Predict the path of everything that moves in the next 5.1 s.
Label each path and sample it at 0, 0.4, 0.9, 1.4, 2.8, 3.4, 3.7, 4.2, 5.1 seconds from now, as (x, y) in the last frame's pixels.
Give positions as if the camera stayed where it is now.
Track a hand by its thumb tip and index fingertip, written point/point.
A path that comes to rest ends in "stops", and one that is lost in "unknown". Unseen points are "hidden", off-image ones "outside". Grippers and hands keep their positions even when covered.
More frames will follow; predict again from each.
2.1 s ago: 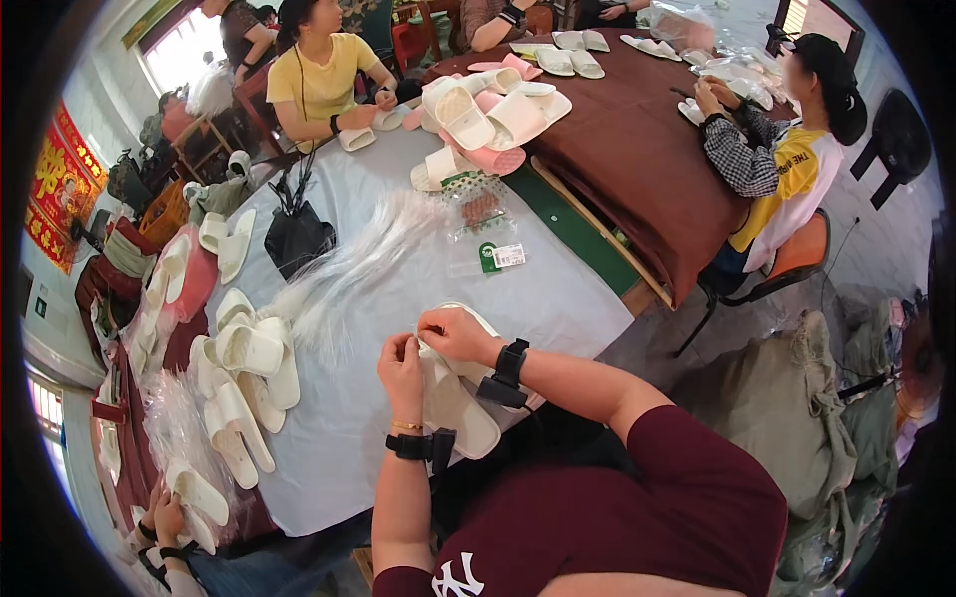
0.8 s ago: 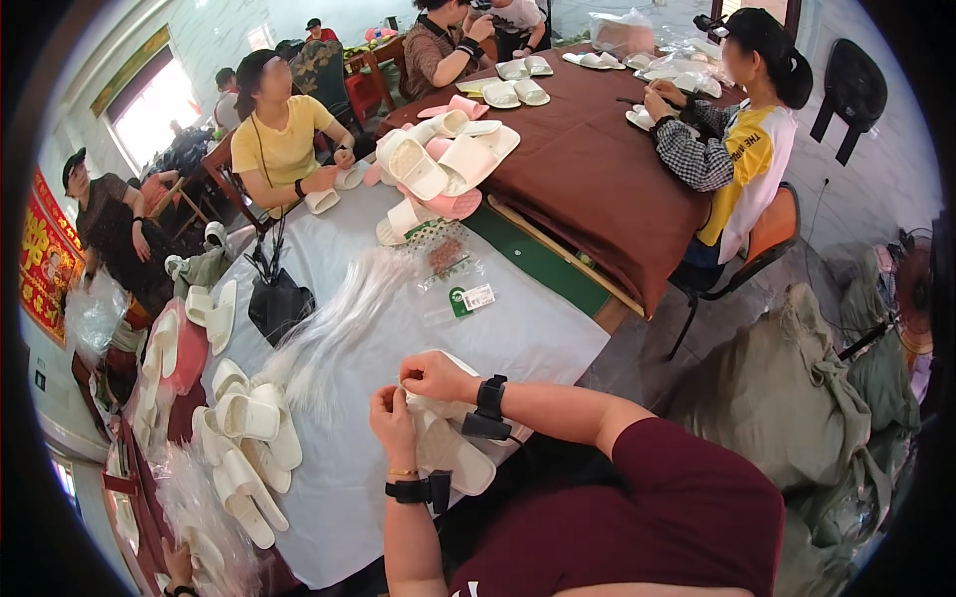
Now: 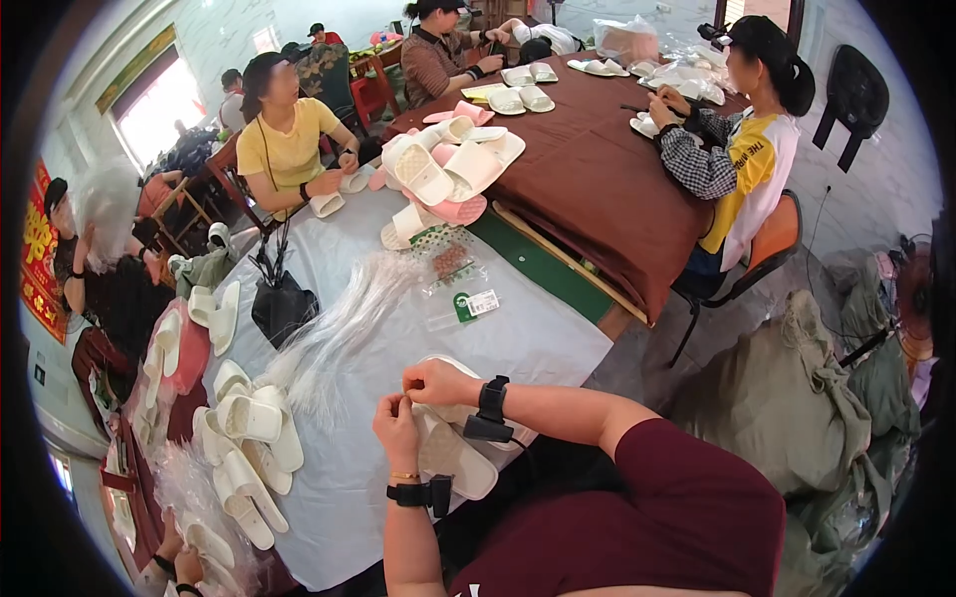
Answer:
pair of white slippers: (456, 448) (456, 448) (456, 448) (456, 444) (246, 453) (243, 424) stops
white slipper: (484, 161) (484, 161) (484, 161) (484, 161) (484, 161) (484, 161) (484, 161) (484, 161) (537, 177)
left hand: (403, 396)/(405, 398) (408, 393)/(406, 395) (413, 400)/(409, 396) (406, 406)/(404, 403) (229, 455)/(225, 451) (357, 432)/(346, 424) (359, 437)/(350, 431) stops
right hand: (413, 393)/(411, 388) (410, 386)/(411, 384) (408, 393)/(408, 389) (411, 375)/(410, 376) (467, 365)/(460, 370) (465, 372)/(458, 374) (477, 317)/(472, 321) (468, 203)/(469, 196) (563, 187)/(565, 182)

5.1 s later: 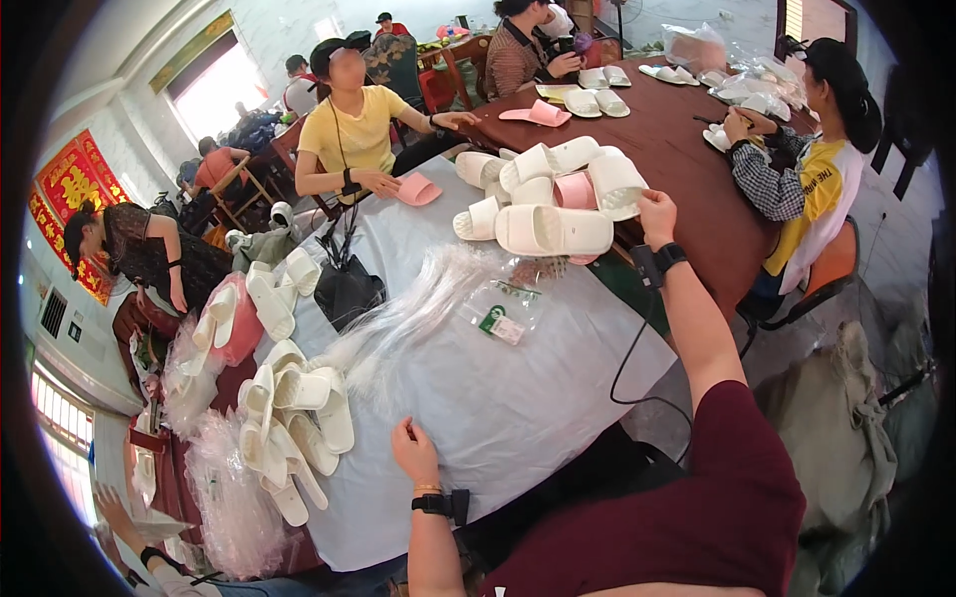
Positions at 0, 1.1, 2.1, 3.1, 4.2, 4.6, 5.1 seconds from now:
white slipper: (615, 182) (648, 272) (451, 381) (446, 374) (471, 450) stops
white slipper: hidden (686, 183) (506, 458) (516, 440) (524, 410) stops
white slipper: (554, 231) (554, 231) (570, 310) (543, 312) stops
left hand: (414, 427)/(410, 421) (495, 417)/(479, 396) (493, 454)/(458, 435) (441, 398)/(439, 380) (427, 382)/(426, 375) (440, 362)/(440, 354) (393, 295)/(396, 301)
right hand: (639, 195)/(642, 190) (779, 134)/(772, 114) (572, 342)/(570, 317) (539, 445)/(530, 401) (545, 400)/(540, 375) stops

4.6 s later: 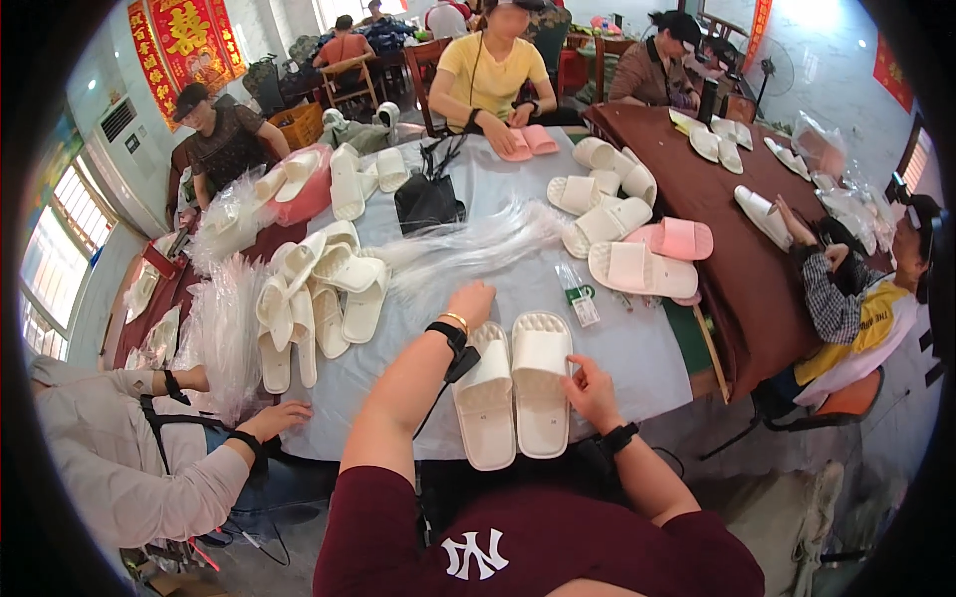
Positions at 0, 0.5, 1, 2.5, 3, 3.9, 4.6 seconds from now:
clear plastic tie: hidden (478, 232) (458, 193) (533, 466) (519, 426) (509, 338) (518, 318)
left hand: (484, 303)/(487, 297) (478, 220)/(477, 228) (445, 174)/(445, 180) (509, 472)/(506, 469) (494, 432)/(492, 428) (450, 321)/(440, 333) (511, 320)/(510, 319)
right hand: (563, 380)/(571, 360) (568, 377)/(574, 358) (567, 376)/(573, 358) (553, 463)/(557, 460) (546, 428)/(548, 426) (567, 324)/(568, 317) (531, 313)/(530, 296)

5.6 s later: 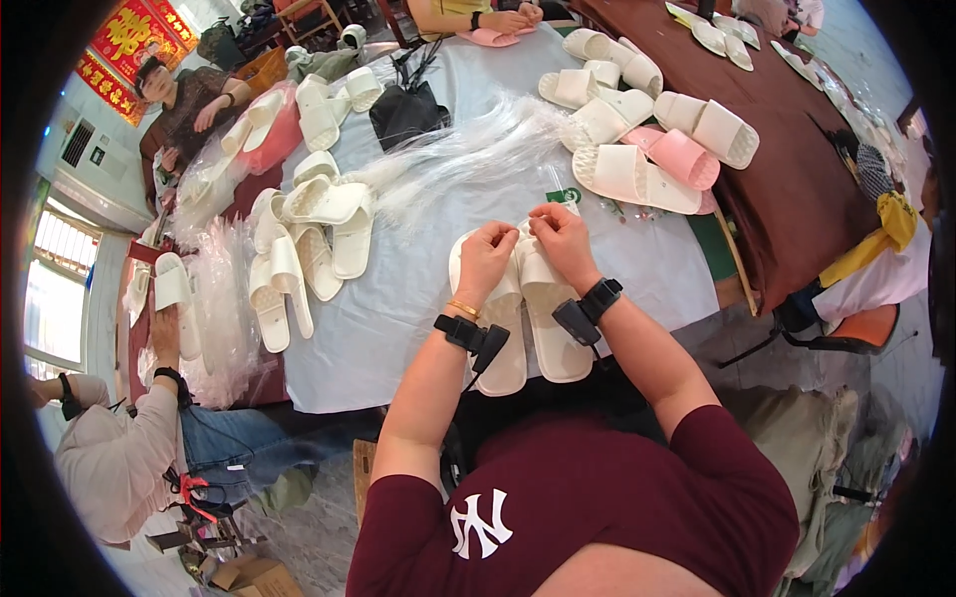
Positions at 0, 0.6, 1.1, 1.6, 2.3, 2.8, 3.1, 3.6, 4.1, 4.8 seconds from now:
right hand: (535, 222)/(533, 218) (543, 219)/(540, 218) (546, 220)/(547, 216) (542, 226)/(543, 225) (523, 234)/(522, 231) stops

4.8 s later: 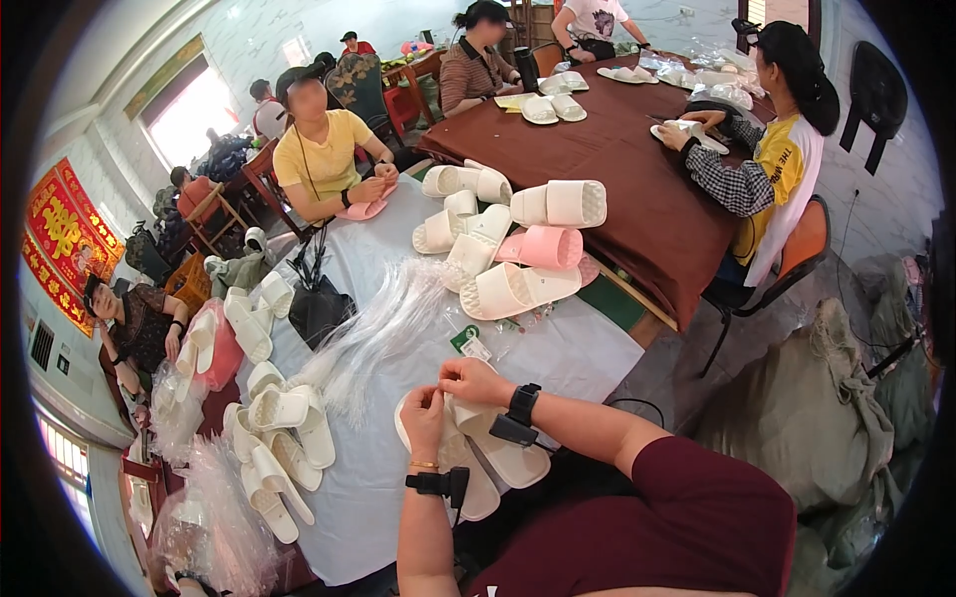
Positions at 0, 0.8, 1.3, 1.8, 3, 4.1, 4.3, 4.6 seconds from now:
white slipper: (454, 460) (454, 460) (454, 463) (441, 454) (253, 491) stops
white slipper: (499, 437) (499, 437) (499, 437) (493, 422) (282, 452) stops
white slipper: (559, 203) (559, 203) (559, 203) (559, 203) (559, 203) (465, 392) (475, 424) (460, 424)
white slipper: (548, 210) (548, 210) (548, 210) (548, 210) (548, 210) (463, 406) (478, 436) (461, 435)
left hand: (439, 389)/(436, 389) (444, 395)/(441, 393) (435, 405)/(428, 404) (476, 437)/(460, 454) (388, 483)/(375, 476) (399, 452)/(408, 433) (426, 465)/(434, 453) (407, 467)/(416, 454)
right hand: (442, 384)/(445, 381) (442, 388)/(445, 386) (457, 363)/(453, 358) (493, 358)/(490, 353) (570, 240)/(583, 220) (510, 343)/(503, 341) (504, 383)/(502, 370) (506, 382)/(507, 373)

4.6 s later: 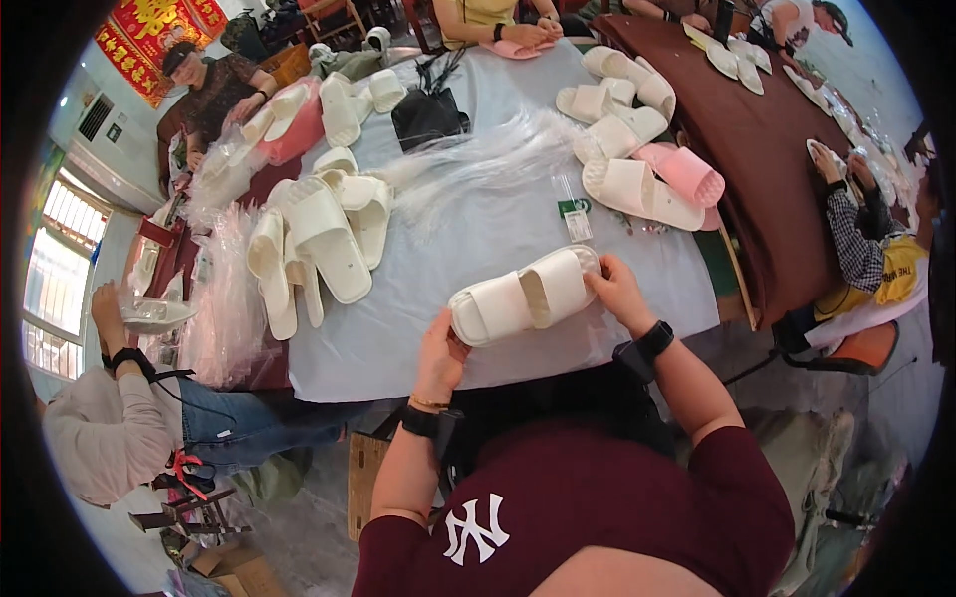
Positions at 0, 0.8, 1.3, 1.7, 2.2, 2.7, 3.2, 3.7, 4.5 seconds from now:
white slipper: (524, 294) (512, 323) stops
white slipper: (520, 304) (574, 313) stops
clear plastic tie: hidden hidden hidden hidden (495, 229) (518, 259) (591, 299) (597, 300) (567, 340)
left hand: (449, 311)/(464, 302) (475, 249)/(468, 245) (500, 279)/(483, 261) (474, 242)/(474, 231) (489, 234)/(487, 231) (499, 249)/(496, 218) (489, 228)/(478, 202) (506, 232)/(490, 198) (532, 317)/(544, 296)
right hand: (587, 278)/(591, 270) (571, 240)/(571, 222) (588, 264)/(588, 256) (603, 262)/(596, 257) (549, 241)/(538, 222) (521, 259)/(528, 263) (593, 293)/(591, 302) (605, 292)/(599, 301) (585, 341)/(582, 350)

